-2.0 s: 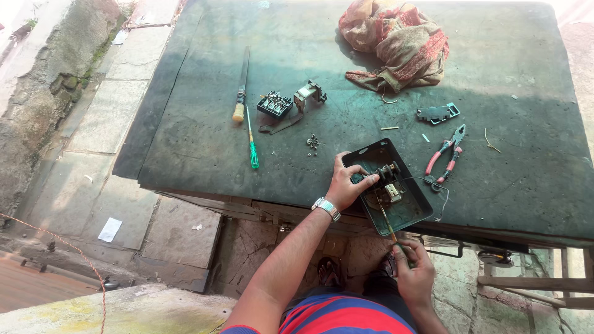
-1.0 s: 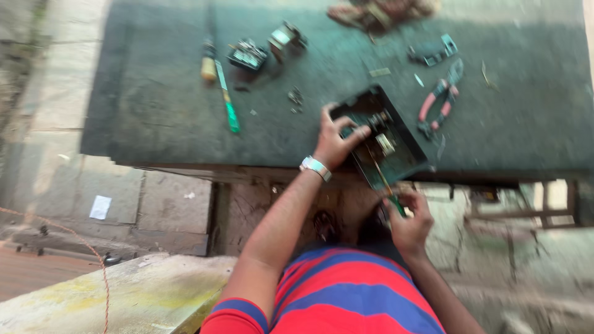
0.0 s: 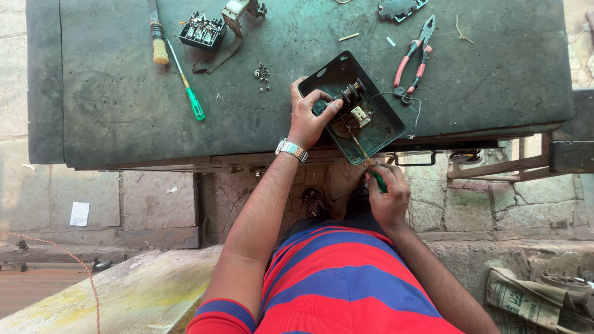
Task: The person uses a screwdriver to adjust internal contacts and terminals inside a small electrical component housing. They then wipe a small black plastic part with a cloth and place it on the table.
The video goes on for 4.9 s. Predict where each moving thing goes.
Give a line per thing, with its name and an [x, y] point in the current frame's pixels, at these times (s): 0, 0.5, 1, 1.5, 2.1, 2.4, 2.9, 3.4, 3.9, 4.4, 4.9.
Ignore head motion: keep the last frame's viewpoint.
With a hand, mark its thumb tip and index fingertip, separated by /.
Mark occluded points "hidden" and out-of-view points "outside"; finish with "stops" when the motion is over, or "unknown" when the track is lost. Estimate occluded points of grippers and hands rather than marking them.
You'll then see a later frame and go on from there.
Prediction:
large green-handled screwdriver: [368, 162] [367, 162] [367, 163] [362, 163] [361, 164] [363, 163] [362, 161] [363, 161] [362, 160] [361, 163] [416, 196]
left hand: [339, 105]/[328, 104] [340, 109]/[329, 106] [337, 112]/[327, 105] stops
right hand: [369, 176]/[372, 169] [366, 178]/[368, 168] [368, 181]/[372, 165] [365, 176]/[366, 167] [362, 180]/[364, 166] [363, 179]/[365, 166] [364, 177]/[365, 162] [365, 179]/[365, 164] [362, 178]/[363, 165] [363, 181]/[365, 167] [417, 211]/[419, 197]

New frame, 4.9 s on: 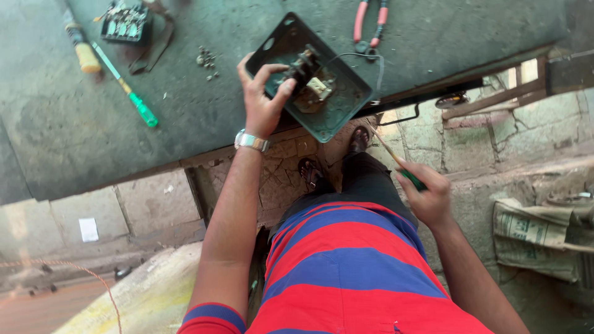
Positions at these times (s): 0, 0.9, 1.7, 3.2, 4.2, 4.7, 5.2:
black electrical housing box: [309, 77] [313, 88] [312, 89] [314, 96] [311, 95] [309, 97] [318, 95]
large green-handled screwdriver: [397, 160] [367, 121] [363, 121] [370, 122] [357, 123] [484, 91] [436, 16]
left hand: [292, 83]/[283, 70] [299, 92]/[288, 77] [297, 92]/[286, 76] [297, 97]/[289, 84] [295, 101]/[287, 81] [293, 99]/[280, 79] [297, 98]/[287, 80]
right hand: [399, 176]/[400, 161] [379, 143]/[374, 127] [375, 142]/[371, 126] [375, 142]/[373, 126] [365, 137]/[359, 123] [490, 115]/[489, 98] [437, 56]/[442, 27]

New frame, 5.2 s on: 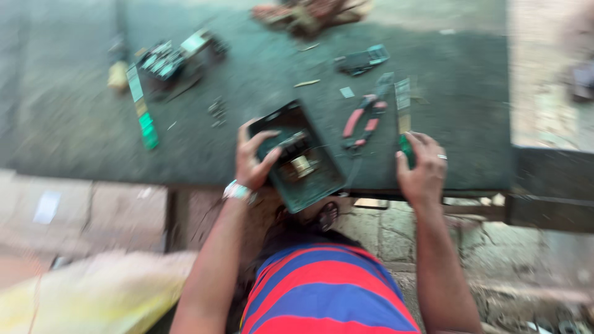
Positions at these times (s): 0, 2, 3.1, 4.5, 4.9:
black electrical housing box: [297, 156] [292, 129] [277, 83] stops
large green-handled screwdriver: [405, 125] hidden hidden [391, 111] [391, 111]
black contact block with metal terminals: [162, 63] [138, 81] [207, 142] [202, 142] [202, 142]
small black plastic cover: [369, 58] [369, 58] [394, 62] [280, 145] [276, 154]
flat black plastic plate: [355, 62] [355, 62] [388, 69] [251, 139] [263, 154]
left hand: [279, 153]/[276, 135] [172, 98]/[139, 60] [227, 158]/[206, 122] [256, 153]/[251, 145] [262, 166]/[262, 150]
right hand: [400, 155]/[408, 135] [358, 151]/[380, 139] [381, 78]/[412, 45] [289, 155]/[293, 147] [286, 177]/[289, 168]

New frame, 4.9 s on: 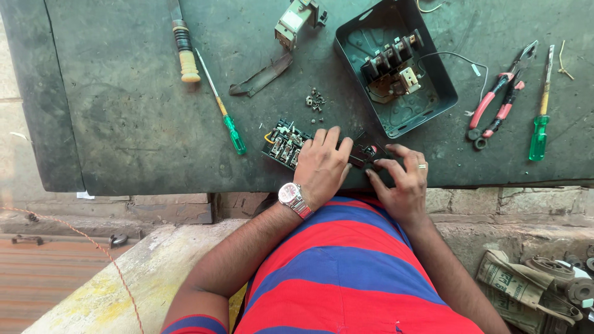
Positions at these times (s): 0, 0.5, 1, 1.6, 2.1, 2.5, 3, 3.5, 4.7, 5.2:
small black plastic cover: [370, 153] [381, 159] [409, 161] [409, 160] [416, 159] [392, 169] [374, 165] [361, 162] [304, 149] [291, 157]
flat black plastic plate: [355, 154] [357, 156] [362, 157] [362, 164] [356, 165] [371, 165] [366, 164] [356, 159] hidden hidden
left hand: [345, 163]/[346, 146] [350, 169]/[342, 150] [353, 177]/[353, 147] [357, 180]/[362, 153] [351, 176]/[359, 151] [365, 180]/[368, 147] [361, 178]/[360, 145] [354, 181]/[352, 152] [316, 151]/[313, 134] [316, 164]/[308, 137]
right hand: [371, 172]/[378, 163] [384, 174]/[394, 163] [408, 172]/[423, 157] [402, 172]/[417, 146] [405, 173]/[424, 154] [382, 181]/[401, 143] [378, 184]/[391, 147] [362, 189]/[366, 158] [440, 71]/[437, 71] outside

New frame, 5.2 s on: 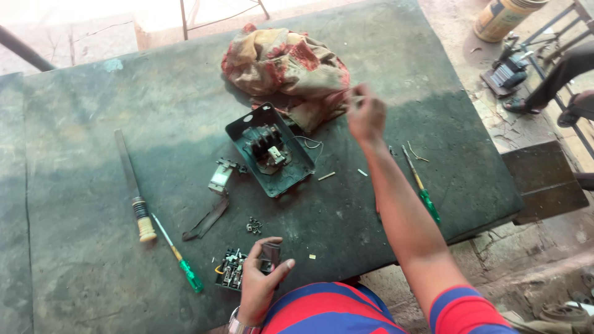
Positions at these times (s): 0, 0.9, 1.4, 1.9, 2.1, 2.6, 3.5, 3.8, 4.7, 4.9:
small black plastic cover: [269, 259] [324, 278] [403, 220] [385, 218] [374, 224] [343, 257] [369, 255] hidden hidden hidden
red and beige patterned cloth: [288, 74] [461, 142] [484, 164] [535, 180] [569, 183] [533, 199] [425, 183] [452, 183] [455, 157] [433, 161]
left hand: [291, 262]/[282, 241] [335, 292]/[338, 269] [403, 226]/[402, 210] [382, 225]/[389, 197] [364, 240]/[374, 206] [360, 265]/[346, 239] [385, 256]/[374, 239] [401, 247]/[396, 223] [372, 217]/[409, 204] [374, 220]/[405, 208]
right hand: [348, 91]/[353, 90] outside/[589, 197] outside outside outside [558, 260]/[551, 248] [460, 236]/[448, 223] [440, 281]/[434, 255] [412, 267]/[409, 222] [404, 279]/[399, 236]

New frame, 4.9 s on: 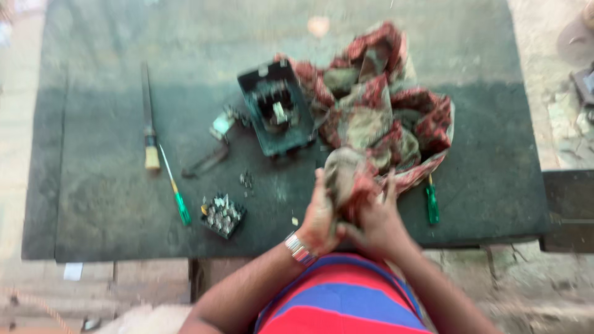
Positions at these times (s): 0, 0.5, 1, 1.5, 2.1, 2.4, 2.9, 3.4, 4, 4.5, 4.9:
small black plastic cover: hidden [358, 219] [368, 215] [360, 218] [353, 217] [350, 209] [343, 204] [342, 197] [342, 188] [337, 194] hidden
red and beige patterned cloth: [371, 116] [379, 124] [383, 126] [385, 123] [389, 121] [393, 122] [380, 124] [368, 119] [379, 122] [372, 130] [375, 117]
left hand: [314, 169]/[355, 169] [336, 185]/[376, 187] [360, 201]/[376, 187] [360, 194]/[375, 187] [349, 190]/[362, 180] [344, 190]/[356, 187] [339, 181]/[352, 180] [322, 173]/[348, 176] [329, 171]/[340, 165] [320, 175]/[336, 169] [384, 223]/[382, 193]
right hand: [335, 231]/[342, 192] [446, 172]/[443, 178] [396, 219]/[379, 213] [387, 211]/[395, 199] [385, 205]/[388, 195] [386, 209]/[386, 201] [371, 225]/[367, 214] [357, 214]/[356, 207] [369, 214]/[365, 214] [375, 209]/[380, 198] [391, 195]/[384, 186]

